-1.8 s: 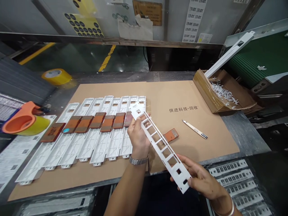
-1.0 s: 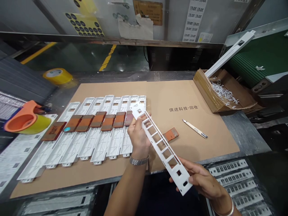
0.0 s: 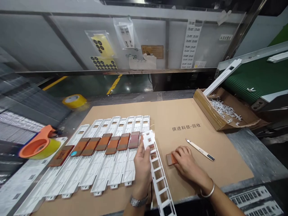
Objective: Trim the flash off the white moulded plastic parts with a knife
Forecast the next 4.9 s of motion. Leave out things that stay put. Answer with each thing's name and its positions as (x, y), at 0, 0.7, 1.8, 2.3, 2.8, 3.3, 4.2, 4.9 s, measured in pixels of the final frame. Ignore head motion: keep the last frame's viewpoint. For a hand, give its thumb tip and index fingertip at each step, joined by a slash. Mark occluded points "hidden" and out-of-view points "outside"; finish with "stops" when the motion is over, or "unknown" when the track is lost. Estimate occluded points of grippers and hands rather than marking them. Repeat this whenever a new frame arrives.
white slotted plastic frame: (158, 177) (170, 163) (179, 157) (179, 156) (178, 156) (179, 156) (178, 155) (179, 161)
orange taped block: (173, 158) (162, 118) stops
utility knife: (200, 150) hidden (188, 145) (187, 144) (187, 144) (188, 138) (179, 124) (185, 137)
left hand: (151, 145)/(148, 139) (165, 146)/(163, 139) (177, 158)/(178, 147) (177, 158)/(178, 148) (178, 157)/(178, 148) (178, 157)/(178, 149) (180, 155)/(178, 149) (175, 161)/(179, 150)
right hand: (177, 162)/(171, 155) (160, 120)/(163, 118) (188, 147)/(186, 145) (187, 146)/(184, 144) (186, 146)/(185, 144) (185, 141)/(185, 142) (179, 130)/(181, 131) (181, 141)/(179, 139)

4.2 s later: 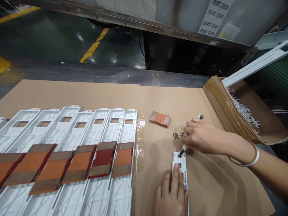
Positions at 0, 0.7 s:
white slotted plastic frame: (182, 185) (183, 195)
utility knife: (190, 137) (196, 159)
left hand: (187, 187)/(181, 170) (175, 193)/(183, 173)
right hand: (186, 144)/(190, 146) (188, 162)/(185, 155)

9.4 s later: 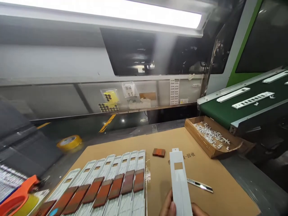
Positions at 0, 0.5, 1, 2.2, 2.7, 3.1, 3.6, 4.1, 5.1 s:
long white plastic cover with one square hole: hidden outside outside outside outside (170, 215) outside outside outside

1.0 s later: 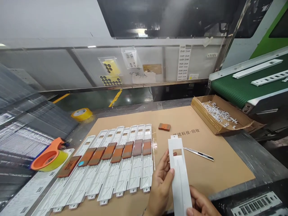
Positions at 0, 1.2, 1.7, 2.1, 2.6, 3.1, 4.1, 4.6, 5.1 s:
long white plastic cover with one square hole: (180, 185) (190, 200) (188, 182) (176, 173) (160, 178) (171, 187) (175, 176) (169, 171) (172, 168)
left hand: (172, 166)/(167, 149) (182, 186)/(180, 169) (181, 178)/(182, 167) unknown
right hand: (190, 213)/(174, 190) (190, 170)/(184, 172) (194, 168)/(188, 167) (188, 173)/(183, 170) (211, 180)/(205, 161) (219, 179)/(216, 168) (217, 186)/(209, 190) (214, 189)/(205, 198) (211, 189)/(196, 197)

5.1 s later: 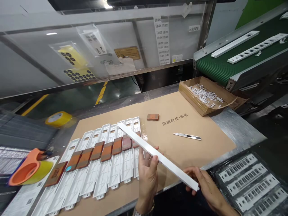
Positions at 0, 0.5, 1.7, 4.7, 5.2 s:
long white plastic cover with one square hole: (158, 156) (150, 153) (162, 155) hidden hidden
white slotted plastic frame: (256, 49) (256, 49) (256, 49) (261, 18) (179, 114)
left hand: (156, 154)/(143, 144) (157, 157)/(146, 146) (159, 151)/(150, 141) unknown
right hand: (195, 166)/(184, 175) (180, 171)/(175, 165) (202, 190)/(186, 166) (222, 53)/(223, 51) (176, 116)/(178, 108)

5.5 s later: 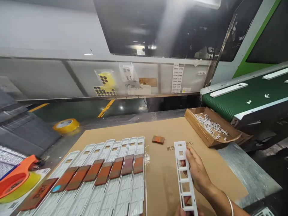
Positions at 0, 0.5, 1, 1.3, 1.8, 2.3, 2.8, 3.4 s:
utility knife: (192, 169) (192, 169) (200, 166) (201, 172) (187, 163) (188, 166) (188, 167) (189, 161)
white slotted plastic frame: (185, 183) (179, 201) (174, 186) (177, 192) (179, 194) stops
right hand: (185, 150)/(179, 151) (187, 166)/(185, 163) (198, 166)/(197, 163) (196, 169)/(193, 162) (185, 163)/(183, 161) (182, 164)/(180, 164) stops

